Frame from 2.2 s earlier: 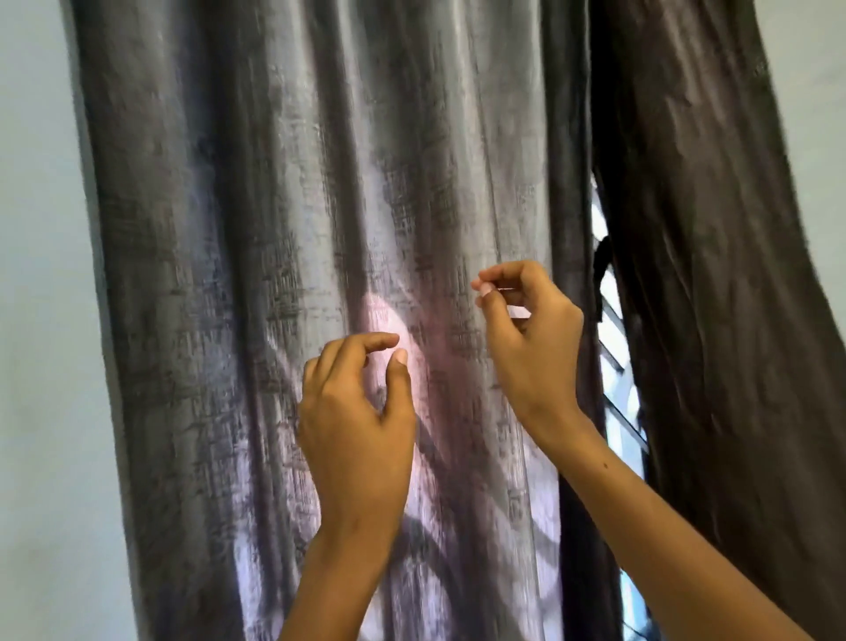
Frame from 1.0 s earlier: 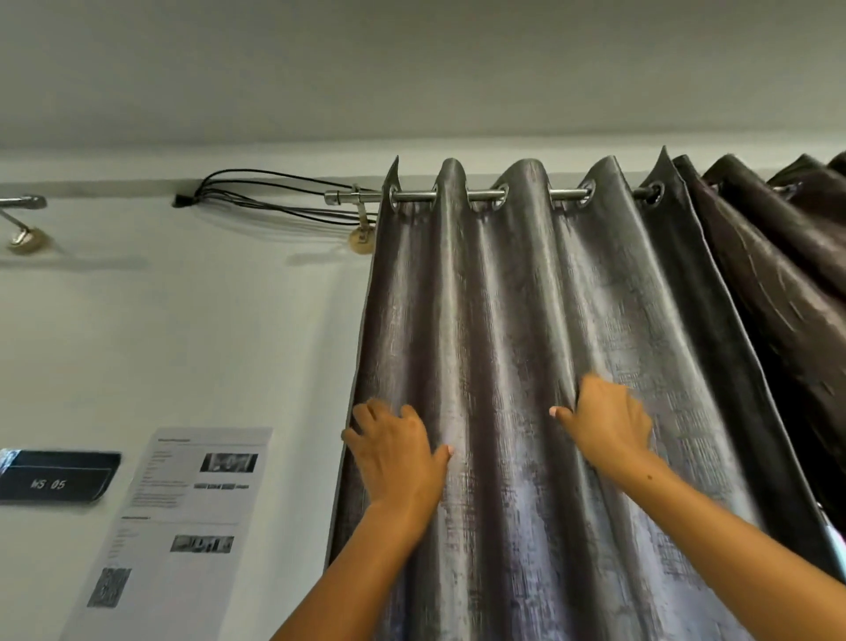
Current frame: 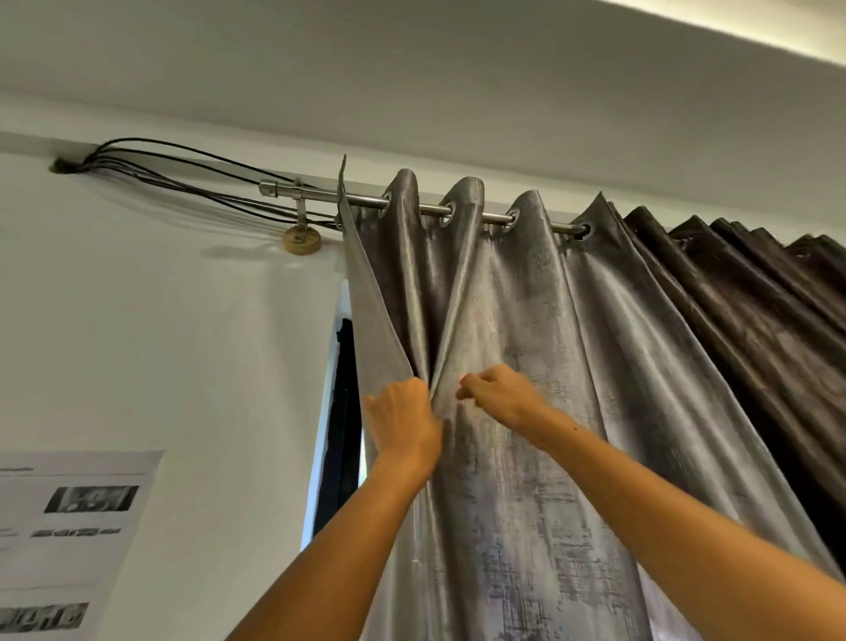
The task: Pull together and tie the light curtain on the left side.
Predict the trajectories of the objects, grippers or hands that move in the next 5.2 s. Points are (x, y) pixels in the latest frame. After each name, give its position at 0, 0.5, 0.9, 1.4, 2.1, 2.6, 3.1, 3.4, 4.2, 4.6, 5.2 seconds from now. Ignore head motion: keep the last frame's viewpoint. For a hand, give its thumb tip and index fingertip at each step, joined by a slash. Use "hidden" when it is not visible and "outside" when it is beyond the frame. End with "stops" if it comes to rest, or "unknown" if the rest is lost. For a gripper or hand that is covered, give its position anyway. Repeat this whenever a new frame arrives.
light grey curtain: (509, 449) (497, 427) (444, 422) (464, 414) (388, 363) (461, 362) (413, 429) (402, 459) outside outside outside
left hand: (420, 397)/(423, 414) (400, 410)/(409, 419) (387, 398)/(373, 405) (426, 383)/(398, 390) (363, 308)/(366, 291) (450, 296)/(446, 280) (409, 383)/(409, 379) (445, 537)/(430, 531) outside unknown
right hand: (464, 378)/(462, 408) (543, 369)/(538, 367) (414, 344)/(409, 331) (538, 360)/(557, 339) (396, 275)/(390, 267) (503, 317)/(483, 287) (461, 388)/(447, 376) (459, 545)/(441, 483) unknown

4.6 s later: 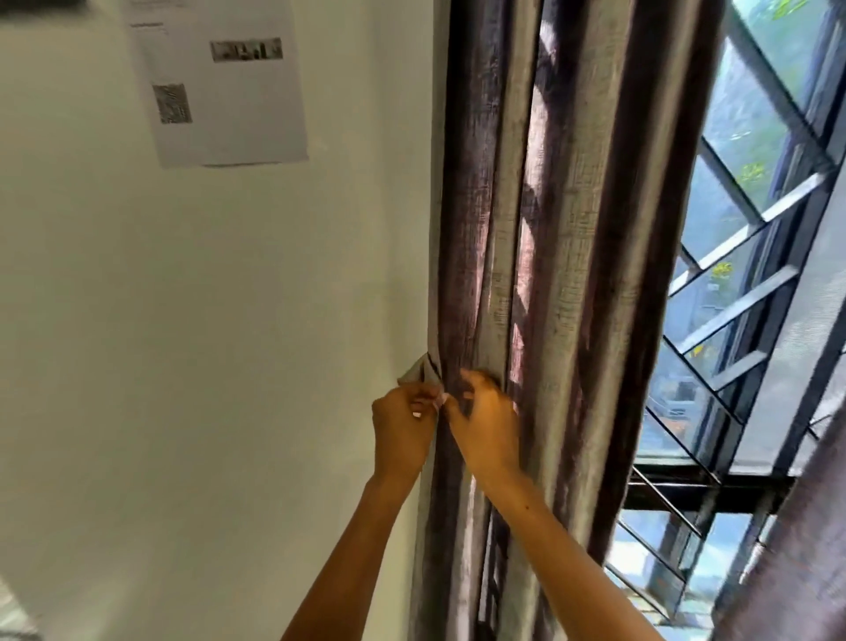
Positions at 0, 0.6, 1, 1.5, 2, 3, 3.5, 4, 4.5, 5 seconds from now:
light grey curtain: (542, 304) (542, 286) (525, 325) (510, 330) (498, 327) (505, 328) (497, 319) (498, 328) (503, 325) (514, 322)
left hand: (435, 396)/(441, 397) (423, 368)/(419, 362) (409, 383)/(407, 385) (383, 399)/(376, 404) (382, 423)/(383, 413) (395, 426)/(392, 419) (375, 412)/(368, 404) (382, 409)/(384, 408) (392, 406)/(389, 406) (393, 408)/(388, 410)
right hand: (443, 390)/(460, 366) (424, 386)/(418, 385) (441, 399)/(486, 364) (418, 395)/(438, 368) (397, 449)/(392, 412) (410, 415)/(403, 406) (439, 398)/(520, 361) (402, 444)/(399, 410) (442, 414)/(479, 365) (430, 401)/(496, 364)

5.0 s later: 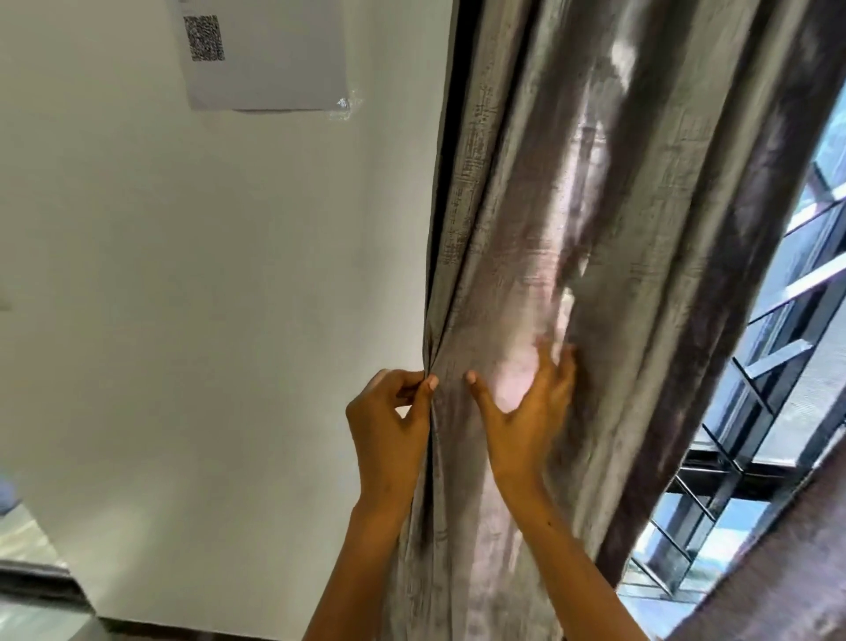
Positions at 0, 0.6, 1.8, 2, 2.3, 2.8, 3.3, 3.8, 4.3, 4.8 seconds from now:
light grey curtain: (568, 291) (546, 286) (567, 302) (568, 303) (560, 307) (558, 305) (549, 300) (569, 297) (536, 281) (559, 286)
left hand: (435, 374)/(429, 376) (417, 372)/(414, 371) (444, 377)/(441, 376) (441, 376)/(437, 375) (449, 380)/(450, 375) (441, 372)/(438, 368) (444, 375)/(443, 372) (456, 375)/(450, 369) (462, 376)/(467, 375) (479, 378)/(472, 373)
right hand: (471, 369)/(541, 335) (457, 380)/(473, 357) (470, 407)/(461, 361) (498, 366)/(532, 344) (427, 399)/(428, 381) (524, 354)/(616, 339) (478, 406)/(474, 369) (512, 372)/(571, 332) (482, 406)/(472, 387) (514, 377)/(605, 337)

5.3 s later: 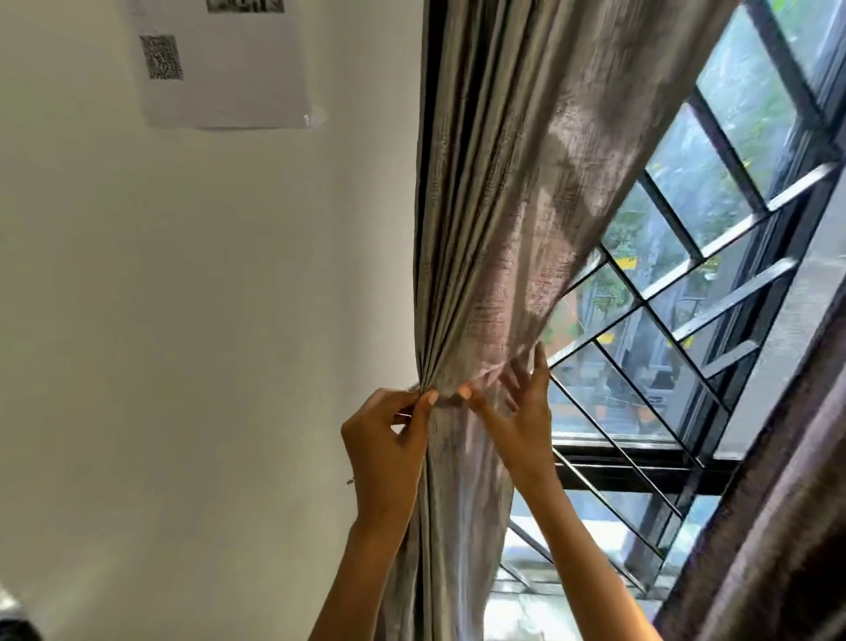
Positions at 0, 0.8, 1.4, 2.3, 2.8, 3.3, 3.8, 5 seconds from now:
light grey curtain: (482, 291) (482, 290) (481, 285) (488, 274) (485, 292) (467, 280) (468, 269) (453, 297)
grey fabric tie-back strap: hidden hidden hidden hidden (458, 364) (500, 387) (496, 413) (450, 387)
left hand: (434, 395)/(427, 389) (448, 396)/(440, 386) (453, 396)/(453, 379) (476, 375)/(470, 381) (483, 379)/(473, 365) (463, 369)/(444, 389) (458, 370)/(449, 383) (434, 383)/(428, 394)
right hand: (460, 392)/(531, 334) (452, 442)/(435, 410) (462, 413)/(453, 388) (490, 382)/(501, 342) (472, 421)/(463, 387) (513, 398)/(520, 380) (497, 392)/(506, 385) (458, 414)/(452, 394)

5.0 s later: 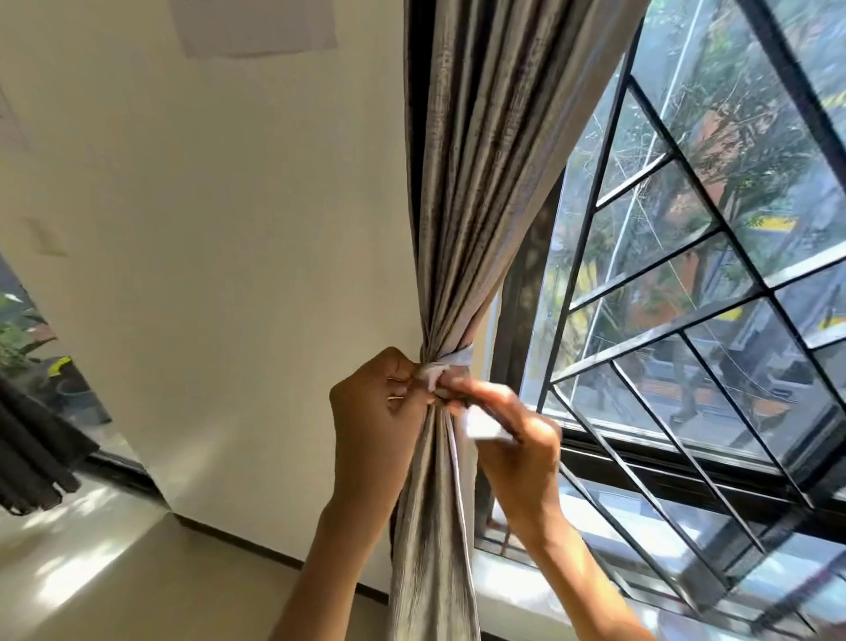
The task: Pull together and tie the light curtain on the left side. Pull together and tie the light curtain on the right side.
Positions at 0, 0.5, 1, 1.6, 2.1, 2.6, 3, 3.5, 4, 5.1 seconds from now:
light grey curtain: (465, 271) (491, 280) (491, 268) (494, 252) (506, 249) (509, 253) (510, 249) hidden hidden hidden
grey fabric tie-back strap: (452, 377) (505, 424) (490, 365) (477, 368) (479, 372) (478, 369) (488, 363) (483, 361) (477, 356) (522, 352)
left hand: (434, 370)/(423, 382) (480, 416)/(474, 423) (464, 377)/(460, 375) (476, 365)/(469, 348) (464, 353)/(464, 326) (473, 346)/(468, 324) (480, 342)/(468, 324) (450, 345)/(441, 346) (425, 322)/(418, 341) (745, 425)/(763, 416)
right hand: (457, 409)/(453, 385) (510, 411)/(510, 411) (482, 343)/(530, 355) (501, 377)/(493, 354) (502, 399)/(510, 368) (492, 394)/(464, 381) (510, 378)/(490, 365) (538, 392)/(521, 357) (541, 405)/(527, 387) outside/(804, 453)

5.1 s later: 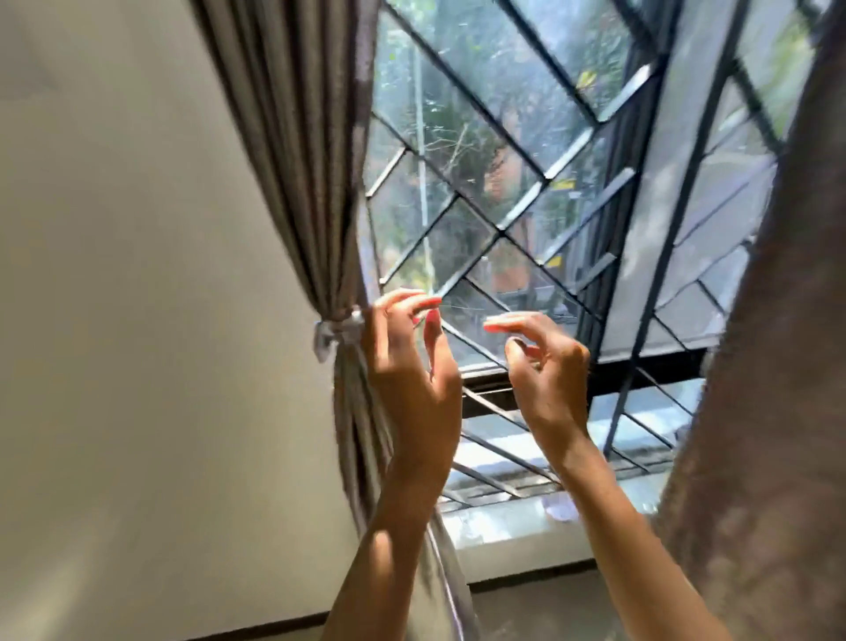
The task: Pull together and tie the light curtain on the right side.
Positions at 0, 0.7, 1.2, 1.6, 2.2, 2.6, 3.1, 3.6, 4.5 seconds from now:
dark brown curtain: (780, 423) (780, 423) (780, 423) outside outside outside outside outside outside
left hand: (427, 313)/(434, 304) outside outside unknown

